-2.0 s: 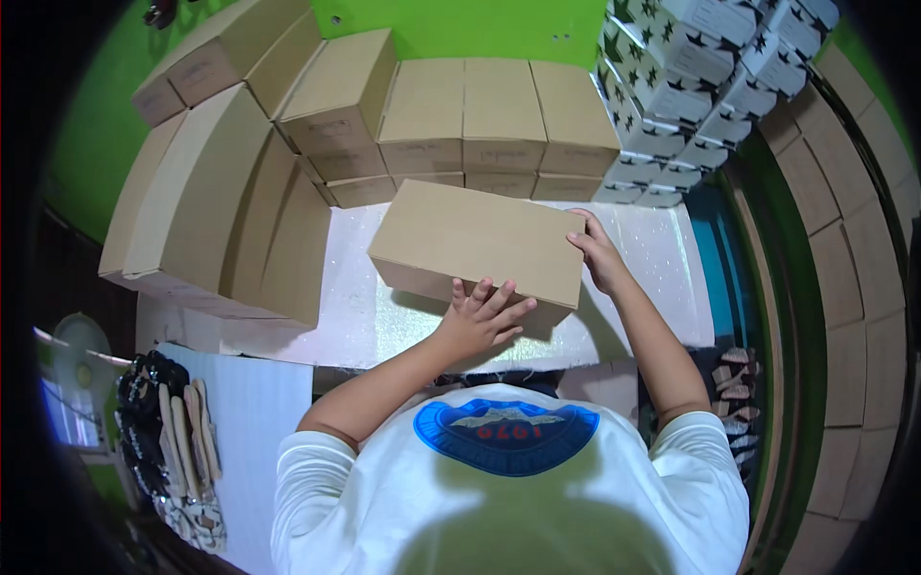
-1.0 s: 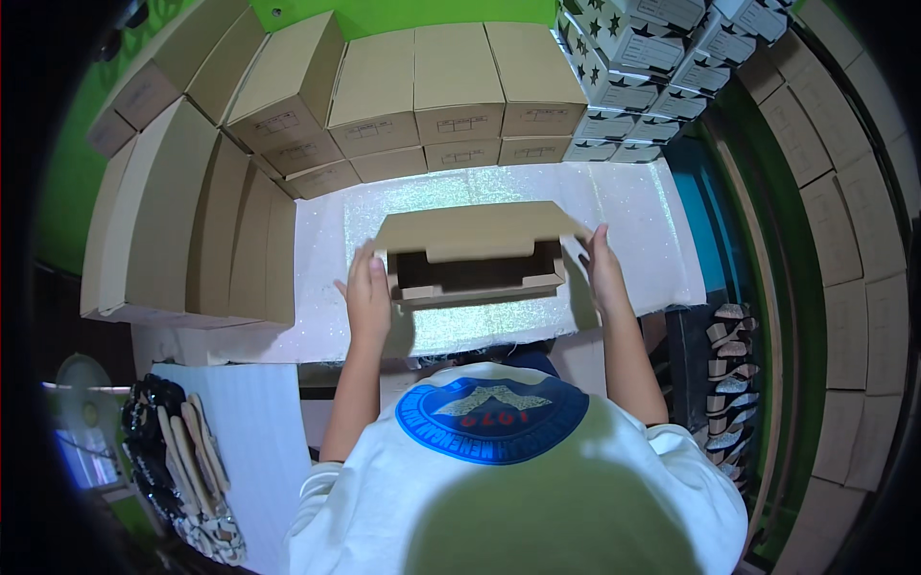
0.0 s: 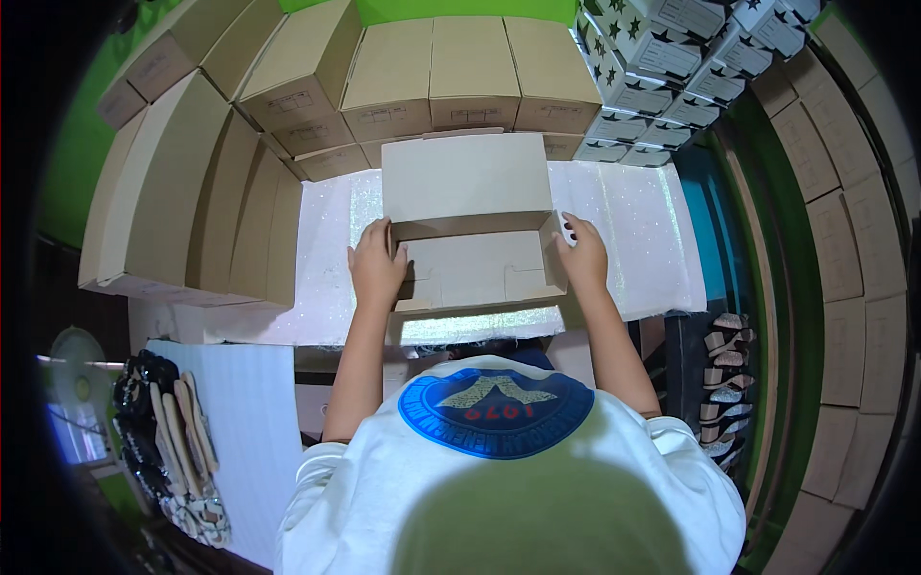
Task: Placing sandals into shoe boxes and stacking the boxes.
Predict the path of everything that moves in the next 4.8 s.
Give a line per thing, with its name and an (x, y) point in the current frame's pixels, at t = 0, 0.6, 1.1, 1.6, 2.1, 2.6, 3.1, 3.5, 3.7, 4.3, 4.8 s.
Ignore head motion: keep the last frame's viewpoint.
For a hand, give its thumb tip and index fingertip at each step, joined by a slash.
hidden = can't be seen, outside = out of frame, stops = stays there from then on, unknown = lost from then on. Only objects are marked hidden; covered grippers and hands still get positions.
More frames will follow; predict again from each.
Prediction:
left hand: (403, 248)/(386, 218) (388, 260)/(376, 237) (393, 259)/(379, 228) (419, 318)/(411, 296) (425, 323)/(428, 304) (428, 317)/(423, 311) (429, 319)/(422, 301) (442, 374)/(427, 342) (460, 427)/(449, 399) (395, 506)/(381, 485) (352, 545)/(336, 525)
right hand: (556, 237)/(564, 214) (555, 256)/(559, 225) (550, 250)/(550, 220) (552, 305)/(543, 290) (540, 309)/(538, 297) (528, 305)/(540, 303) (523, 314)/(531, 293) (512, 371)/(514, 339) (510, 421)/(508, 392) (450, 504)/(446, 485) (381, 548)/(367, 534)

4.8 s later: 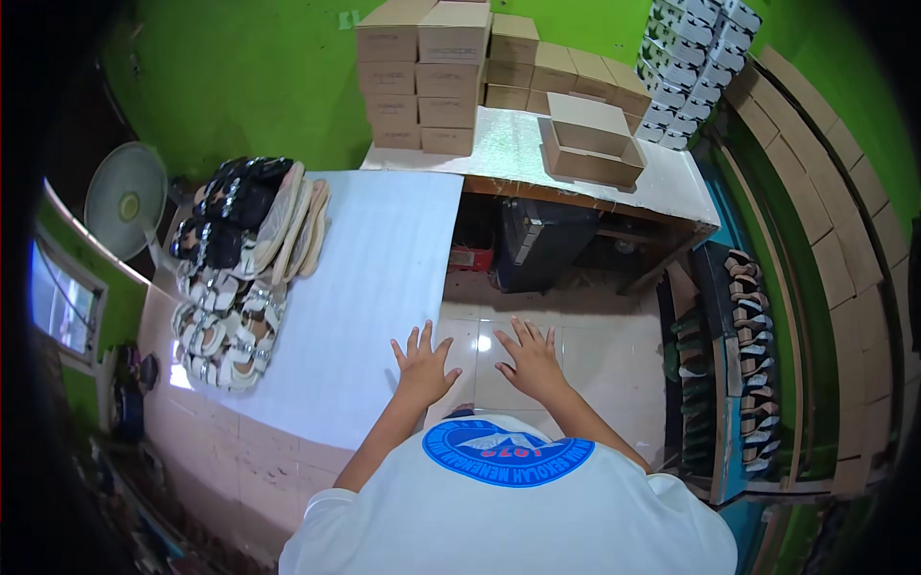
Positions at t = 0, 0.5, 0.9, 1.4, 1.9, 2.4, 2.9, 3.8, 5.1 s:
white sandals with jeweled straps: (255, 335) (255, 335) (255, 335) (270, 327) (269, 345) (341, 354) (548, 368) (610, 202) (582, 166)
right hand: (499, 366)/(497, 333) (462, 428)/(464, 397) (371, 408)/(374, 382) (285, 312)/(301, 285) (295, 326)/(301, 309) (385, 341)/(407, 340) (579, 360)/(598, 365) (634, 213)/(646, 210) (626, 181)/(634, 160)

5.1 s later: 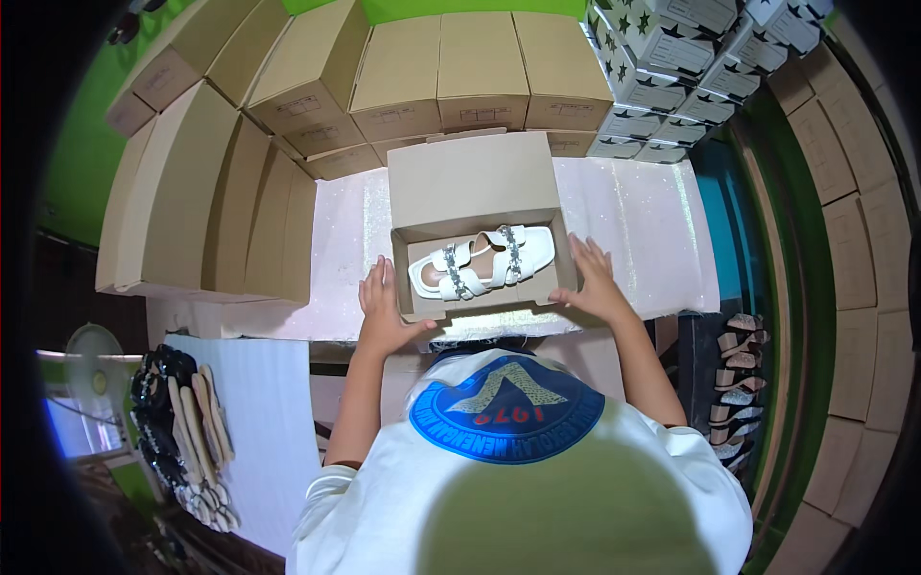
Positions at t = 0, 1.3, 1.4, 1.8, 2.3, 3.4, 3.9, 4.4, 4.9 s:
brown cardboard shoe box: (479, 254) (476, 254) (478, 252) (474, 251) (476, 262) (476, 259) (468, 227) (472, 214) (475, 216)
left hand: (436, 325)/(386, 261) (412, 254)/(384, 228) (400, 219)/(381, 208) (371, 178)/(377, 186) (446, 296)/(436, 266) (412, 311)/(403, 281) (399, 208)/(393, 191) (439, 236)/(403, 181) (433, 257)/(407, 182)
right hand: (548, 296)/(574, 234) (544, 250)/(558, 212) (534, 220)/(550, 182) (488, 153)/(492, 123) (500, 302)/(502, 290) (538, 299)/(559, 258) (534, 215)/(540, 184) (513, 239)/(534, 175) (524, 259)/(531, 182)

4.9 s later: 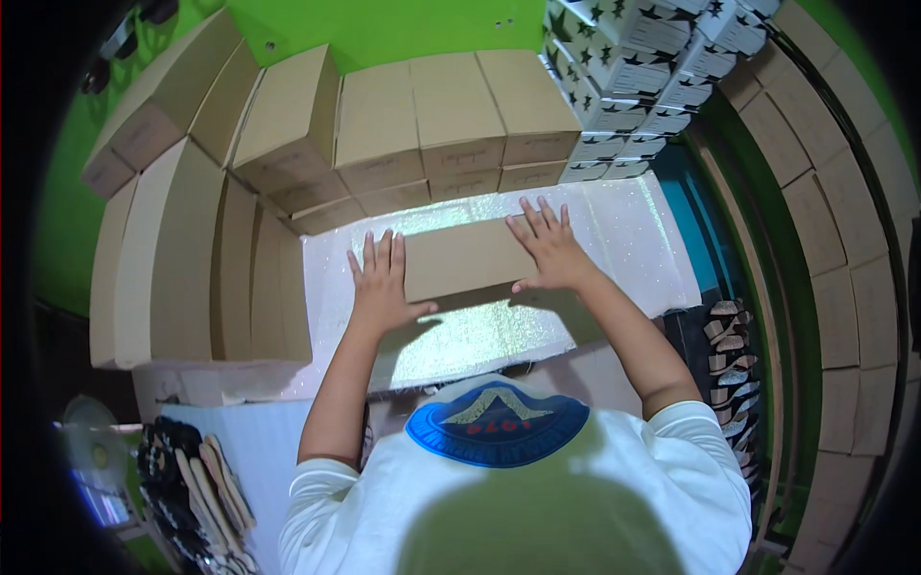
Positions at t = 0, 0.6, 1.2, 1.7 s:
brown cardboard shoe box: (463, 259) (483, 265) (737, 151) (861, 83)
left hand: (429, 303)/(394, 235) (406, 308)/(411, 235) (634, 176)/(695, 100) unknown
right hand: (513, 292)/(510, 218) (552, 292)/(535, 240) (770, 232)/(798, 178) unknown

